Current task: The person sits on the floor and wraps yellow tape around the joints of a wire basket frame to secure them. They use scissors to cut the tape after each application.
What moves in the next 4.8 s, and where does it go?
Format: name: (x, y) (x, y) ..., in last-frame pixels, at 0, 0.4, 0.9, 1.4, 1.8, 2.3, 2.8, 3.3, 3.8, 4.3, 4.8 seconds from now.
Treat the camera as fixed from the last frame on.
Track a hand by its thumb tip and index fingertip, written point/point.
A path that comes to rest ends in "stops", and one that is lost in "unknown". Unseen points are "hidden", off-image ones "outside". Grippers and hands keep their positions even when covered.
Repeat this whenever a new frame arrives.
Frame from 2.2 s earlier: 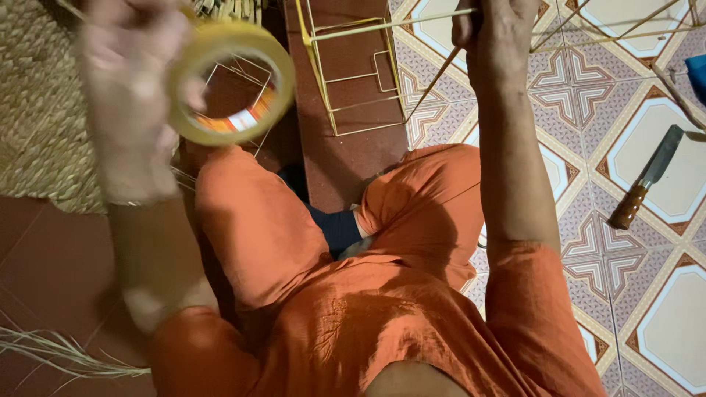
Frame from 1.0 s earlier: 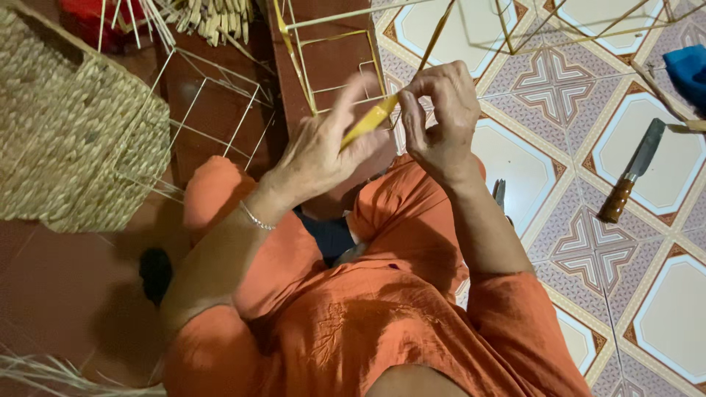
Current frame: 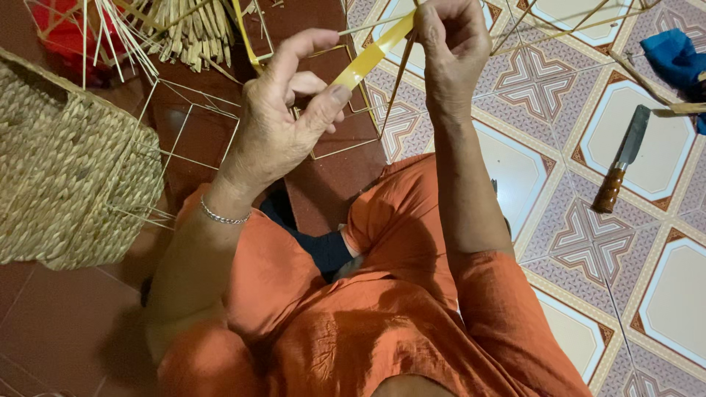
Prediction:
yellow tape roll: (336, 90) (307, 97) (215, 82) (226, 74) (211, 98) (194, 124) hidden hidden hidden hidden hidden
left hand: (346, 92)/(335, 40) (305, 92)/(305, 61) (234, 66)/(219, 66) (253, 60)/(215, 47) (257, 61)/(260, 52) (254, 61)/(257, 42) (312, 66)/(302, 70) (320, 73)/(308, 76) (323, 80)/(308, 79) (323, 78)/(305, 79) (314, 69)/(307, 63)
right hand: (427, 11)/(428, 16) (429, 9)/(442, 3) (431, 3)/(441, 0) (430, 4)/(441, 4) (429, 8)/(411, 3) (406, 6)/(412, 10) outside (381, 45)/(370, 48) outside (377, 20)/(363, 18) (382, 18)/(374, 44)

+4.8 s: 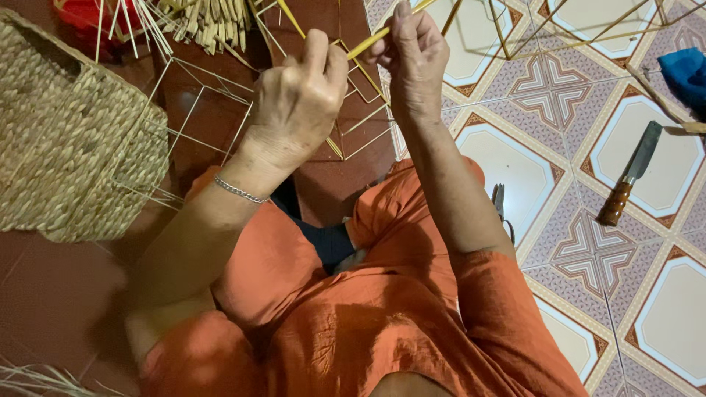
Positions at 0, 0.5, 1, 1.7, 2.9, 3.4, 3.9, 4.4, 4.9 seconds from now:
yellow tape roll: hidden (303, 95) (299, 122) (306, 105) (307, 145) (342, 142) (301, 126) (257, 93) (263, 122)
wire basket frame with yellow tape: (359, 53) (339, 53) (343, 61) (334, 67) (339, 66) (339, 66) (342, 107) (335, 116) (345, 94)
black scissors: (501, 214) (501, 214) (483, 222) (294, 208) (400, 168) (498, 215) (495, 216) stops
left hand: (333, 57)/(328, 50) (314, 75)/(299, 13) (327, 88)/(319, 67) (324, 94)/(317, 90) (326, 142)/(318, 140) (347, 136)/(344, 136) (301, 90)/(300, 96) (219, 39)/(221, 47) (252, 81)/(257, 77)
right hand: (405, 11)/(394, 37) (492, 160)/(489, 167) (487, 234)/(505, 227) (479, 190)/(413, 159) (458, 182)/(429, 143) (495, 213)/(514, 210) (464, 167)/(471, 154) (417, 145)/(403, 151) (421, 78)/(400, 85)

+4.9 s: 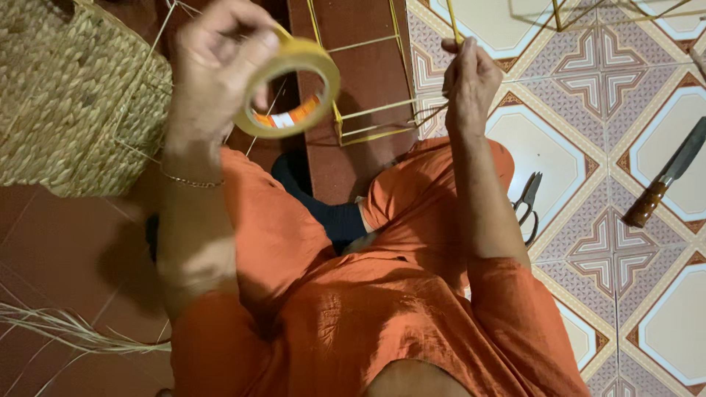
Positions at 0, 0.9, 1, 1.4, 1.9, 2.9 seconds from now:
yellow tape roll: (287, 88) (391, 139) (392, 143) (422, 138) (424, 131) (334, 124)
wire basket frame with yellow tape: (381, 53) (386, 66) (386, 66) (386, 66) (391, 65) (382, 69)
left hand: (276, 36)/(283, 31) (403, 143)/(405, 126) (411, 153)/(415, 122) (417, 156)/(428, 96) (424, 127)/(430, 80) (338, 116)/(332, 111)
right hand: (475, 41)/(446, 46) (422, 134)/(425, 134) (429, 131)/(432, 133) (477, 103)/(480, 112) (469, 90)/(475, 96) (463, 85)/(475, 83)

